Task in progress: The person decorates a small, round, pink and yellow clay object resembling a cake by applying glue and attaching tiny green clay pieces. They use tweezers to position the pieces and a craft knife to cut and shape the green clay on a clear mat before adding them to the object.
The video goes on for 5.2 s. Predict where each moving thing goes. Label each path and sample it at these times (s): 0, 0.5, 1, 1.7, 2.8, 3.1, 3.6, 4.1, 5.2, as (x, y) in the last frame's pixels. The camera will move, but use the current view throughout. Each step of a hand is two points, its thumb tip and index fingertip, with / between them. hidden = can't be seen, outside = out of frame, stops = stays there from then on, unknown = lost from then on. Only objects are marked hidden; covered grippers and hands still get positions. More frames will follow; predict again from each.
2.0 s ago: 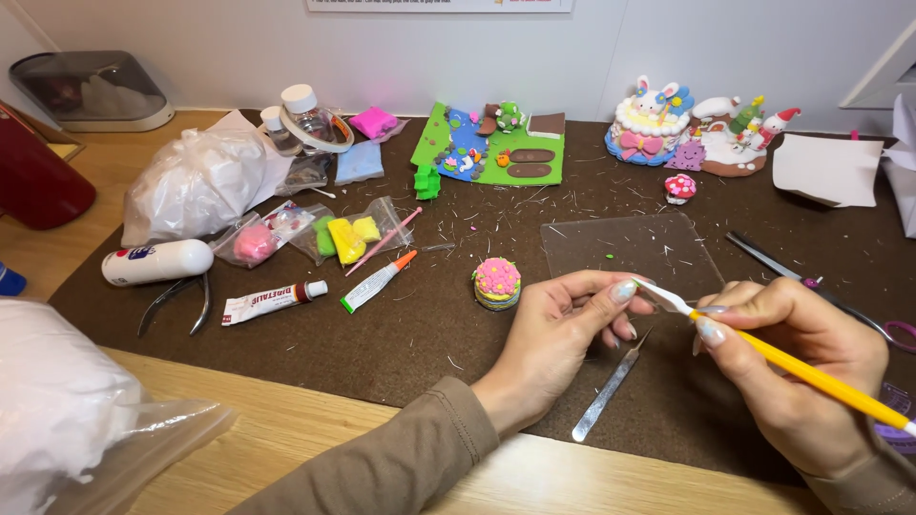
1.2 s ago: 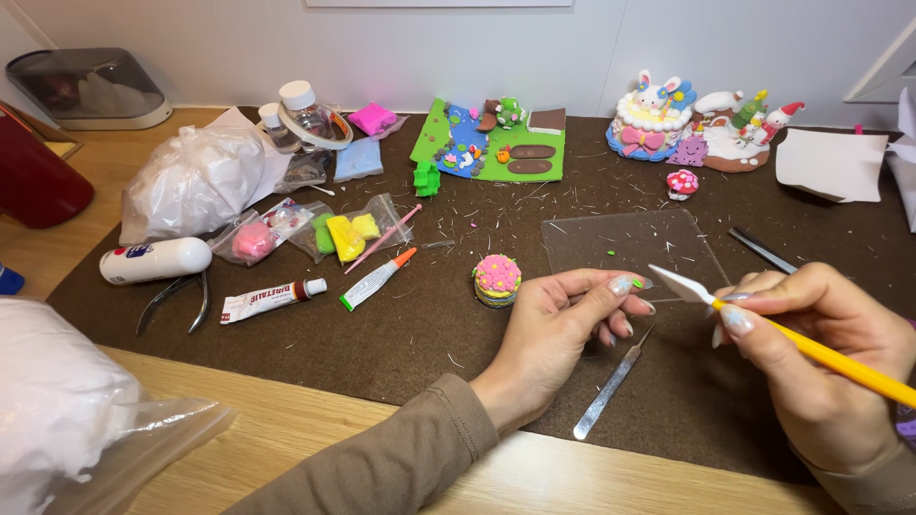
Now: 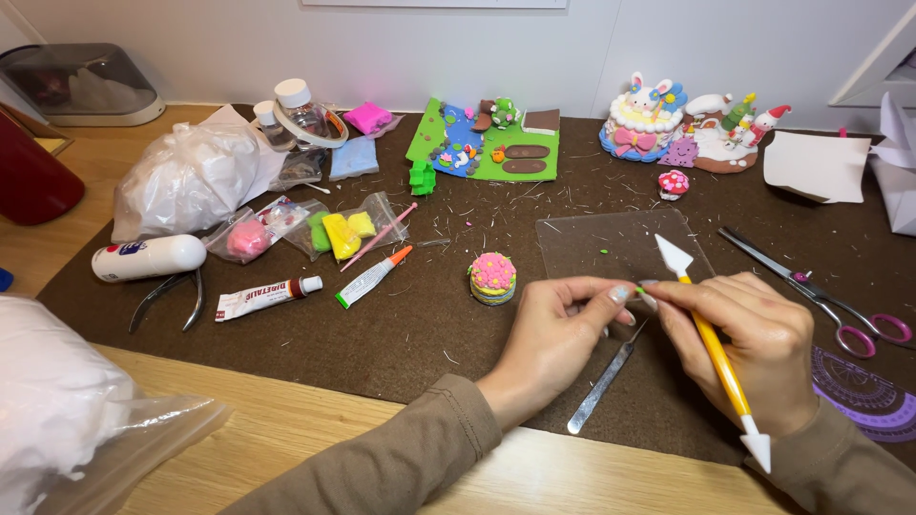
yellow sculpting knife with white tips: (714, 349) (698, 294) (750, 279) (740, 283) (728, 291) (726, 292) (662, 325) (671, 336) (644, 324)
tiny green clay leaf: (640, 290) (642, 269) (642, 269) (642, 269) (642, 269) (642, 269) hidden hidden hidden
left hand: (621, 291)/(635, 289) (603, 322)/(594, 317) (602, 305)/(589, 305) (616, 267)/(604, 267) (611, 268)/(622, 248) (589, 260)/(614, 235) (569, 350)/(596, 298) (560, 338)/(589, 306) (553, 323)/(590, 301)
right hand: (656, 296)/(651, 291) (658, 270)/(647, 259) (709, 249)/(697, 237) (701, 252)/(691, 242) (690, 263)/(677, 251) (693, 266)/(674, 248) (623, 310)/(622, 290) (630, 315)/(630, 298) (621, 321)/(614, 295)

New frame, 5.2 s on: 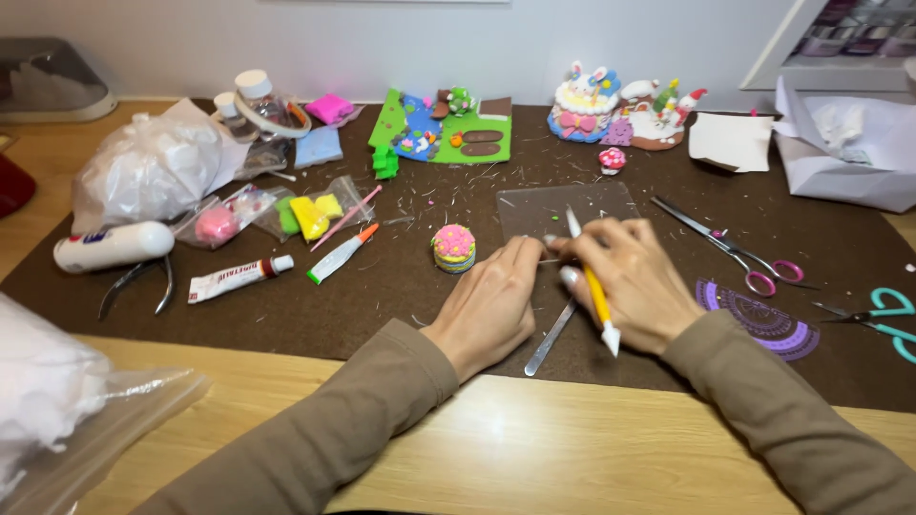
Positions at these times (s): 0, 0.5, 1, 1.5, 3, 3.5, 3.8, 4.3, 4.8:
yellow sculpting knife with white tips: (591, 282) (601, 271) (598, 279) (598, 273) (599, 275) (617, 277) (605, 297) (608, 286) (628, 273)
right hand: (570, 280)/(565, 259) (573, 273)/(567, 253) (569, 276)/(559, 250) (570, 269)/(560, 248) (572, 265)/(562, 246) (586, 265)/(572, 249) (573, 278)/(562, 254) (576, 273)/(566, 258) (593, 256)/(578, 251)

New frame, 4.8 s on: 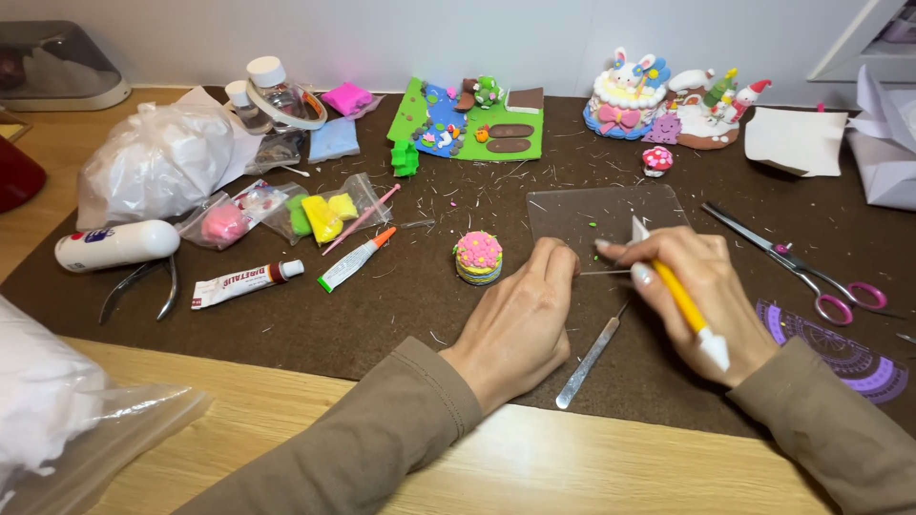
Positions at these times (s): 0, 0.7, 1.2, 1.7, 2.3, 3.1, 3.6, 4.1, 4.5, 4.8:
yellow sculpting knife with white tips: (677, 293) (683, 279) (669, 285) (735, 235) (725, 242) (716, 258) (711, 257) (703, 258) stops
left hand: (543, 315)/(565, 287) (541, 314)/(568, 287) (543, 317)/(569, 285) (538, 317)/(567, 282) (546, 323)/(576, 270) stops
right hand: (637, 271)/(619, 265) (641, 264)/(627, 255) (627, 265)/(613, 258) (658, 241)/(657, 236) (660, 246)/(649, 237) (644, 256)/(645, 259) (641, 259)/(641, 256) (634, 262)/(634, 258) stops

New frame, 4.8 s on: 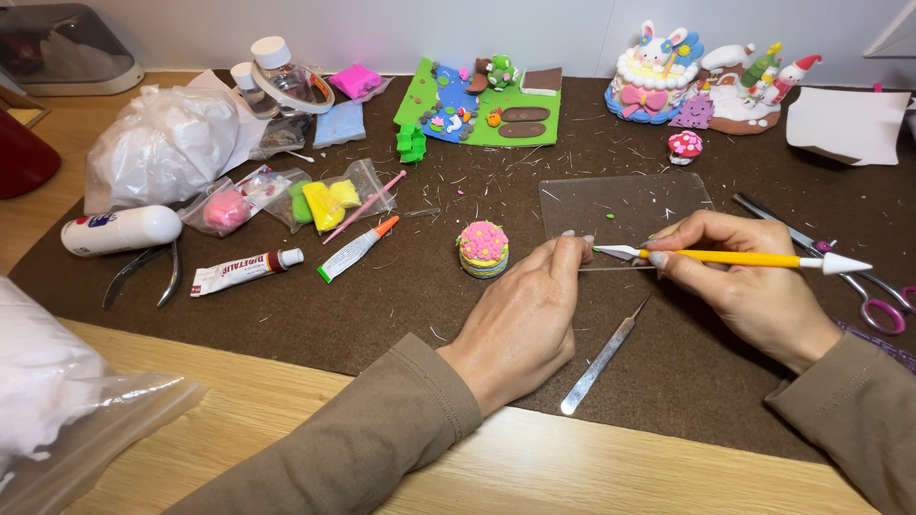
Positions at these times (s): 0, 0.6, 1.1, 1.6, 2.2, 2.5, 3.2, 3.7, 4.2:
yellow sculpting knife with white tips: (731, 257) (740, 253) (753, 258) (736, 265) (737, 267) (737, 267) (793, 246) (810, 269) (810, 269)
left hand: (544, 311)/(584, 263) (552, 323)/(592, 280) (543, 315)/(587, 269) (547, 311)/(590, 260) (550, 318)/(589, 273) (554, 318)/(590, 276) (561, 296)/(600, 264) (390, 184)/(399, 176) (448, 274)/(412, 213)
right hand: (655, 258)/(657, 259) (661, 252)/(662, 253) (673, 251)/(675, 247) (656, 262)/(660, 262) (660, 264)/(663, 262) (660, 262)/(663, 261) (785, 245)/(751, 201) (715, 304)/(736, 304) (611, 339)/(641, 360)

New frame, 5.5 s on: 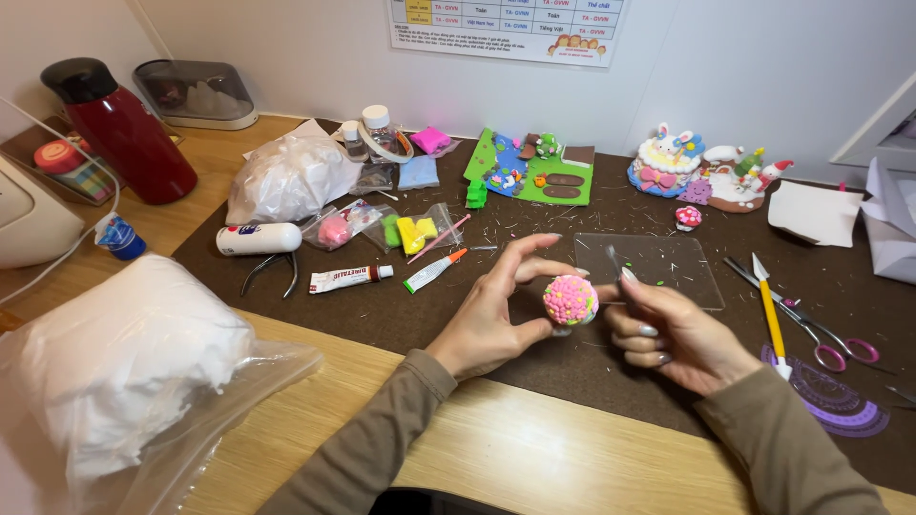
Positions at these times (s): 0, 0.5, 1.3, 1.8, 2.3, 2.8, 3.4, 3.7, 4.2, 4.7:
metal tweezers: (630, 290) (609, 301) (608, 296) (648, 289) (724, 270) (725, 273) (707, 279) (736, 288) (794, 283) (636, 367)
small pink and yellow clay cake: (570, 300) (579, 300) (566, 272) (535, 279) (548, 292) (538, 293) stops
white and green glue tube: (428, 273) (428, 273) (428, 273) (428, 273) (428, 273) (428, 273) (428, 273) (428, 273) (436, 267) (583, 388)
orange glue cap: (457, 255) (457, 255) (457, 255) (457, 255) (457, 255) (457, 255) (457, 255) (457, 255) (455, 257) (603, 386)
left hand: (557, 329)/(559, 239) (567, 332)/(575, 242) (574, 306)/(542, 230) (530, 308)/(528, 241) (541, 319)/(543, 248) (537, 321)/(533, 255) (535, 309)/(526, 249) (517, 297)/(511, 233) (446, 268)/(441, 253) (595, 392)/(595, 373)
right hand: (621, 281)/(584, 298) (606, 290)/(606, 320) (592, 293)/(583, 319) (646, 288)/(644, 294) (720, 276)/(690, 242) (722, 263)/(690, 241) (706, 271)/(676, 253) (707, 286)/(707, 280) (790, 265)/(764, 274) (601, 364)/(628, 404)

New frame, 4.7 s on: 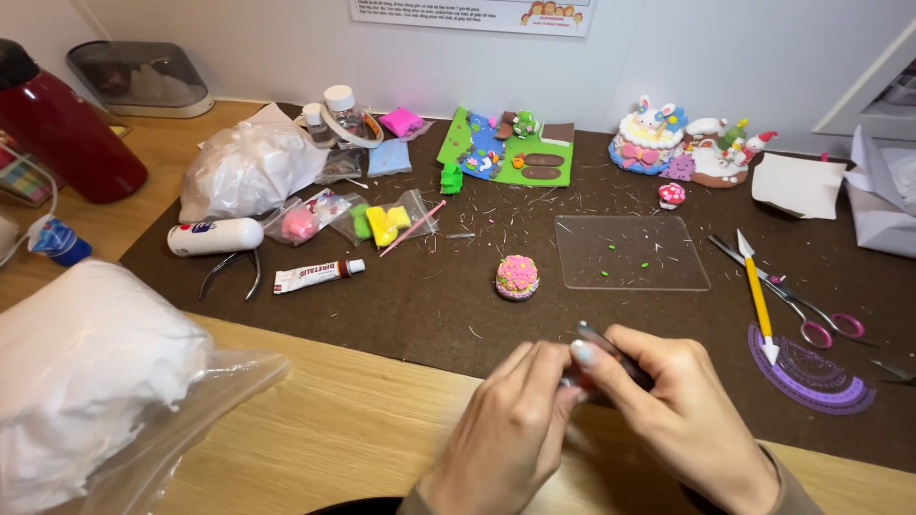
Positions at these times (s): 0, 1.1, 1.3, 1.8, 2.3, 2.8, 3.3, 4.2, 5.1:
metal tweezers: (618, 358) (642, 389) (635, 387) (651, 324) (751, 245) (718, 244) (712, 246) (747, 332) (763, 453)
white and green glue tube: (563, 383) (562, 409) (558, 405) (505, 389) (507, 379) (511, 385) (513, 385) (529, 387) (535, 410)
orange glue cap: (584, 381) (594, 399) (588, 393) (619, 341) (607, 335) stops
tiny green clay leaf: (644, 265) (644, 265) (644, 265) (644, 265) (644, 265) (644, 265) (641, 263) (608, 317) (610, 388)
left hand: (576, 387)/(576, 367) (564, 413)/(566, 443) (559, 408)/(563, 439) (510, 379)/(530, 409) (502, 378)/(526, 410) (507, 384)/(528, 416) (510, 387)/(529, 421) (537, 396)/(541, 397) (541, 418)/(516, 419)
right hand: (581, 355)/(611, 395) (615, 396)/(612, 407) (597, 397)/(589, 397) (633, 338)/(637, 327) (731, 230)/(705, 246) (679, 242)/(676, 266) (673, 244)/(672, 260) (687, 308)/(686, 318) (691, 423)/(697, 399)

